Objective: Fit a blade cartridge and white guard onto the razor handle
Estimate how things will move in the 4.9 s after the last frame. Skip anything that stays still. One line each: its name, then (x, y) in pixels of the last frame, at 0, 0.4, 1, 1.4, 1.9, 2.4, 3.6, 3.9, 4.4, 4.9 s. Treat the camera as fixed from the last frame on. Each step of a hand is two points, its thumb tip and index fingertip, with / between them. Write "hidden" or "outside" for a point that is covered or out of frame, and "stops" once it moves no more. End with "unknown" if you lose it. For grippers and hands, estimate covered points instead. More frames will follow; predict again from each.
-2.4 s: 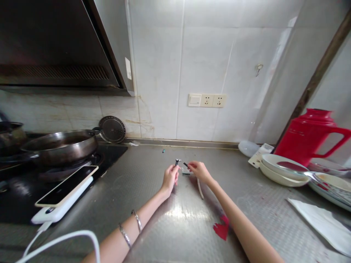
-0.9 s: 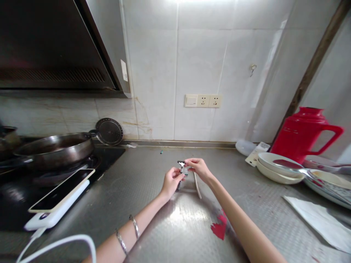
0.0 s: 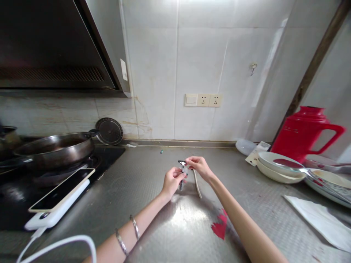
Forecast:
black and silver razor handle: (182, 176) (182, 177) (175, 170) (175, 170) (194, 169) (201, 178) stops
teal and black blade cartridge: (182, 161) (182, 161) (174, 154) (176, 154) (190, 156) (196, 166) stops
teal and black blade cartridge: (161, 152) (161, 152) (161, 152) (161, 152) (161, 152) (161, 152) (161, 152) (162, 152) (170, 152) (183, 171)
left hand: (187, 173)/(183, 173) (186, 172)/(183, 172) (175, 163)/(178, 163) (175, 162)/(179, 164) (168, 161)/(171, 163) (167, 162)/(170, 164) (162, 152)/(160, 154) (162, 152)/(162, 154) (169, 153)/(169, 155) (181, 171)/(183, 172)
right hand: (186, 160)/(185, 163) (186, 160)/(184, 162) (182, 164)/(181, 170) (175, 170)/(176, 177) (193, 170)/(197, 174) (201, 177)/(205, 181) (209, 166)/(210, 173) stops

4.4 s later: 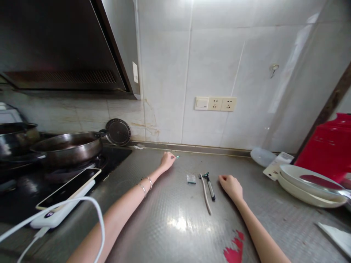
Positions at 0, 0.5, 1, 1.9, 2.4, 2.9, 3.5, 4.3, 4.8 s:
teal and black blade cartridge: (177, 157) (190, 179) (192, 179) (192, 179) (192, 179) (191, 179) (191, 179) (193, 179) (191, 170)
left hand: (175, 158)/(176, 160) (189, 179)/(190, 180) (190, 179)/(191, 179) (188, 179)/(190, 179) (190, 186)/(191, 170) (190, 186)/(191, 173) (190, 186)/(191, 174) (191, 180)/(192, 181) (190, 173)/(190, 171)
right hand: (220, 176)/(221, 184) (220, 177)/(221, 184) (220, 176)/(221, 184) (220, 177)/(220, 184) (220, 176)/(220, 184) (220, 177)/(220, 183) (220, 176)/(220, 183) (220, 177)/(220, 184) (217, 171)/(217, 177)

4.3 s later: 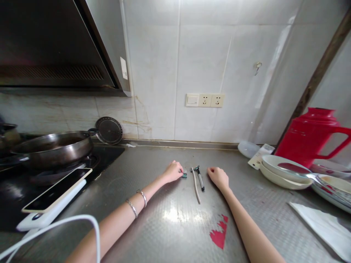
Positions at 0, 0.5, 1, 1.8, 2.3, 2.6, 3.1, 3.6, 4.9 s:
teal and black blade cartridge: (184, 173) (182, 165) (175, 164) (182, 167) (183, 172) (181, 174) (182, 175) (182, 172) hidden
clear plastic cartridge case: (184, 175) (184, 175) (184, 175) (184, 175) (184, 175) (184, 175) (182, 175) (182, 173) (223, 171)
left hand: (182, 174)/(184, 175) (181, 167)/(182, 166) (177, 165)/(178, 166) (178, 167)/(177, 165) (176, 168)/(176, 166) (177, 168)/(176, 166) (180, 178)/(181, 166) (181, 177)/(181, 165) (189, 180)/(188, 185)
right hand: (209, 170)/(209, 176) (206, 164)/(207, 170) (185, 165)/(184, 168) (186, 170)/(185, 170) (186, 173)/(186, 174) (186, 174)/(184, 175) (193, 168)/(191, 168) (187, 176)/(186, 164) (220, 175)/(219, 168)

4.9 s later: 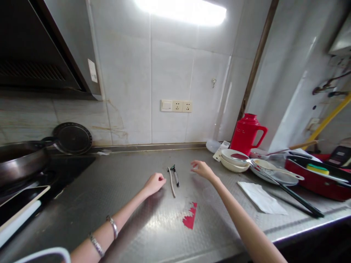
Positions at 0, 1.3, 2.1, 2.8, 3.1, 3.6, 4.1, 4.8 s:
black and silver razor handle: (176, 177) (192, 175) stops
teal and black blade cartridge: (173, 167) (189, 166) stops
white toothbrush: (172, 182) (171, 179) (189, 172) (197, 176) stops
left hand: (166, 180)/(165, 185) (172, 183)/(170, 185) (178, 180)/(174, 186) (164, 180)/(163, 188) (163, 180)/(163, 188) (163, 181)/(163, 189) stops
right hand: (192, 171)/(191, 165) (191, 173)/(193, 176) (188, 170)/(187, 175) (197, 173)/(197, 175) (198, 171)/(199, 173) (204, 175)/(196, 163) (205, 173)/(197, 166) (196, 175)/(198, 178)

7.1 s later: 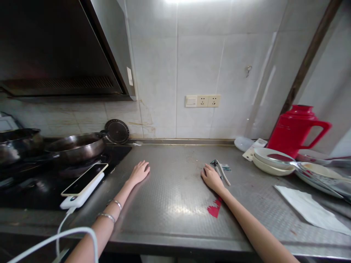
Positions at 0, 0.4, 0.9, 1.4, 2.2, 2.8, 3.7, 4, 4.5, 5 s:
black and silver razor handle: (218, 172) (218, 172) (218, 172) (218, 172) (218, 172) (218, 168) (182, 165) (171, 167) stops
teal and black blade cartridge: (213, 162) (213, 162) (213, 162) (213, 162) (213, 162) (213, 161) (181, 156) (171, 159) stops
left hand: (149, 167)/(149, 163) (149, 167)/(149, 164) (149, 167)/(149, 164) (149, 167)/(149, 164) (180, 165)/(180, 168) (224, 173)/(221, 171) (183, 168)/(181, 171) (171, 170)/(169, 173) stops
right hand: (203, 172)/(203, 171) (203, 172)/(203, 170) (203, 172)/(203, 168) (204, 172)/(203, 169) (228, 170)/(227, 173) (230, 170)/(229, 174) (226, 171)/(226, 174) (223, 171)/(227, 176) (224, 174)/(226, 178) (219, 172)/(222, 177)

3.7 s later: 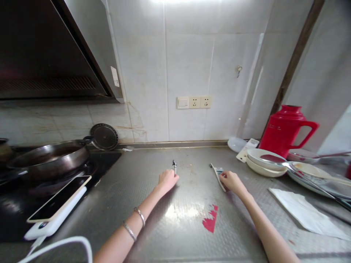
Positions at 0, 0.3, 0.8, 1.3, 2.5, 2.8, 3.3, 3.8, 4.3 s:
black and silver razor handle: (175, 172) (163, 174) (164, 175) (165, 175) stops
teal and black blade cartridge: (174, 162) (163, 165) (164, 167) stops
clear plastic cartridge case: (219, 171) (219, 171) (219, 171) (219, 171) (219, 171) (220, 171) (221, 170) (212, 170) (187, 174)
white toothbrush: (218, 178) (218, 177) (217, 177) (214, 175) (178, 179) stops
left hand: (176, 176)/(174, 179) (163, 178)/(161, 181) (164, 179)/(162, 183) (165, 179)/(162, 182) (169, 177)/(165, 182) (161, 170)/(160, 177) (159, 171)/(158, 178) stops
right hand: (221, 176)/(221, 179) (218, 176)/(222, 181) (219, 180)/(221, 184) (214, 178)/(216, 182) (181, 176)/(184, 180) (210, 169)/(206, 163) (226, 176)/(216, 164) (217, 174)/(209, 163) (192, 179)/(184, 167)

